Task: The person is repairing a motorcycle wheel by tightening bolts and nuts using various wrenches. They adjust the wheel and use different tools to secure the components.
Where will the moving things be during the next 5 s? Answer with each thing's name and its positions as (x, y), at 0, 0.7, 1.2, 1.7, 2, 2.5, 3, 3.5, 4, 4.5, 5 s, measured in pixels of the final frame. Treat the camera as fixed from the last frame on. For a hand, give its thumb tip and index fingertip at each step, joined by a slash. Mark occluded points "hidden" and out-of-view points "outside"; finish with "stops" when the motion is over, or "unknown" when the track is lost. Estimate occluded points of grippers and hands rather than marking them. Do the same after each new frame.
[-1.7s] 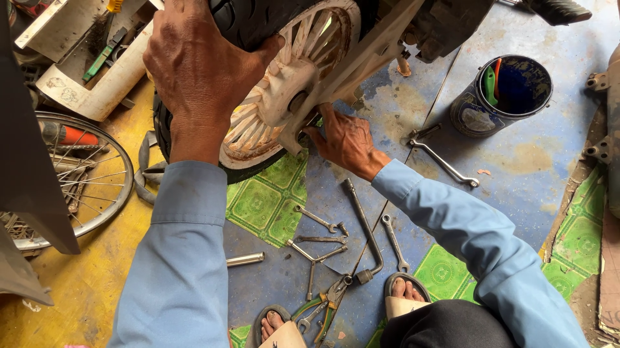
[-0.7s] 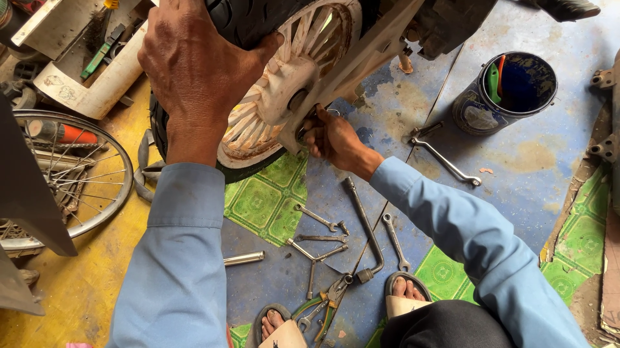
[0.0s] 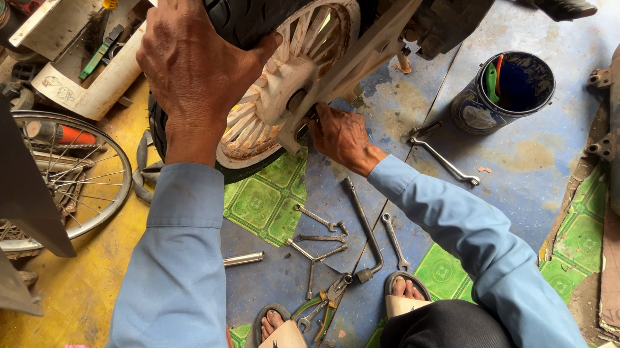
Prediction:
right hand: (310, 120)/(318, 116) (319, 103)/(307, 126) (310, 123)/(322, 112) (309, 120)/(318, 115) (308, 111)/(309, 123) (318, 106)/(309, 123) (309, 122)/(317, 111) (309, 120)/(317, 117) (314, 107)/(310, 120) (347, 193)/(347, 195) (381, 250)/(369, 251)

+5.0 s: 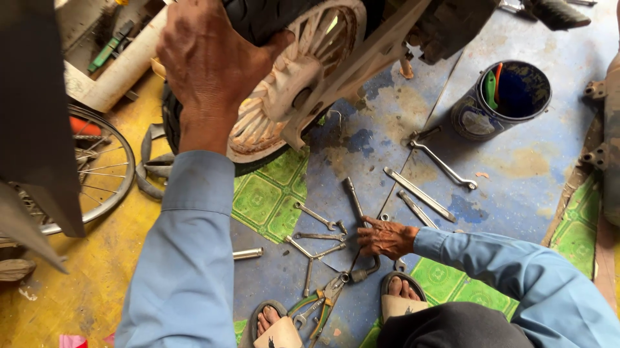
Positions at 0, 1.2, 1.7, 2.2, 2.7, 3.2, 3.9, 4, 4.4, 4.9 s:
dark L-shaped socket wrench: (363, 222) (333, 159) (330, 152) (333, 139) (329, 147) (328, 152) (317, 165) (315, 169) (310, 171) (310, 171)
left hand: (285, 35)/(224, 0) (276, 50)/outside (277, 49)/outside (275, 49)/outside (278, 52)/outside (279, 49)/outside (280, 46)/outside (279, 45)/(217, 1) (281, 44)/(218, 9) (284, 45)/(220, 13)
right hand: (379, 252)/(367, 252) (343, 136)/(338, 142) (338, 136)/(335, 135) (336, 134)/(334, 127) (329, 148)/(323, 146) (311, 162)/(308, 167) (299, 178)/(294, 195) (298, 179)/(292, 196) stops

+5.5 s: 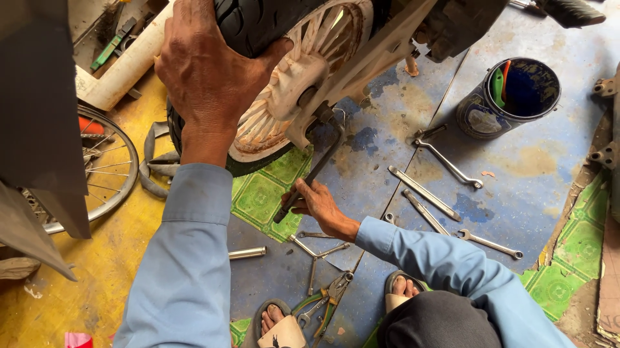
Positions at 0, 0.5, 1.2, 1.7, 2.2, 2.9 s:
dark L-shaped socket wrench: (318, 168) (315, 167) (327, 169) (377, 229) (354, 226) (354, 226)
left hand: (287, 40)/outside (284, 42)/outside (284, 41)/outside (287, 39)/(218, 16) (288, 44)/(240, 47) (286, 48)/outside
right hand: (299, 179)/(294, 192) (317, 151)/(304, 163) (353, 131)/(344, 156) (361, 174)/(362, 193) (281, 247)/(276, 242) (267, 256)/(283, 259)

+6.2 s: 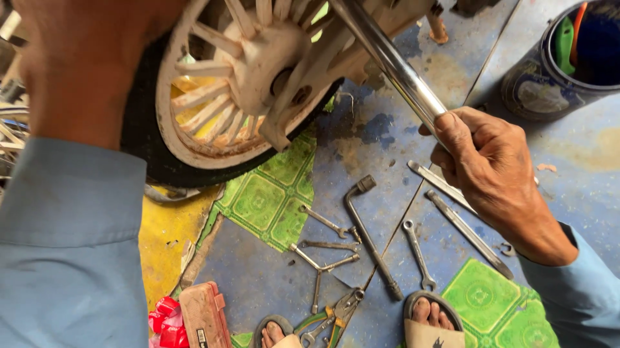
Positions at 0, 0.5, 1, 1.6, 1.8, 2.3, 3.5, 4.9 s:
chrome metal pipe: (402, 77) (408, 39) (409, 4) (387, 6) (384, 4) outside (391, 38) (391, 30)
right hand: (439, 117)/(426, 136) (445, 82)/(453, 106) (446, 41)/(451, 58) (407, 43)/(439, 64) (405, 45)/(442, 64) (406, 12)/(444, 30) (421, 88)/(440, 92) (423, 65)/(424, 75)

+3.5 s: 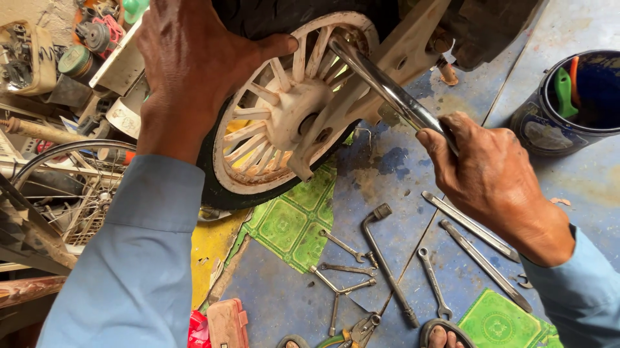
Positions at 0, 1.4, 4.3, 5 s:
dark L-shaped socket wrench: (384, 266) (384, 266) (382, 266) (419, 193)
chrome metal pipe: (397, 99) (401, 88) (279, 296) (279, 296)
left hand: (284, 49)/outside (244, 66)/(190, 17) (266, 63)/(199, 32) (274, 67)/(193, 4)
right hand: (425, 135)/(441, 138) (427, 116)/(429, 122) (385, 275)/(389, 256) (421, 204)/(422, 211)

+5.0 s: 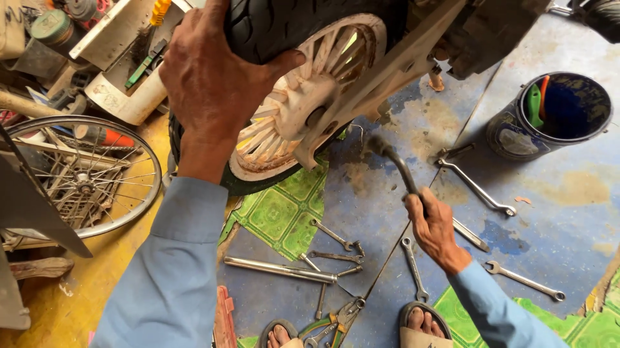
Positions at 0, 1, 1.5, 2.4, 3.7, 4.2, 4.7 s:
dark L-shaped socket wrench: (411, 188) (373, 155) (332, 190) (332, 189) (329, 186) (331, 186) (325, 194)
left hand: (300, 61)/outside (297, 77)/(235, 27) (294, 81)/(256, 46) (300, 78)/(234, 40) (257, 125)/(240, 101) (260, 130)/(237, 101) (262, 110)/(244, 93)
right hand: (409, 198)/(410, 204) (362, 138)/(372, 145) (359, 140)/(353, 152) (362, 134)/(354, 149) (298, 192)/(289, 221) (296, 195)/(293, 220) (286, 202)/(289, 228)

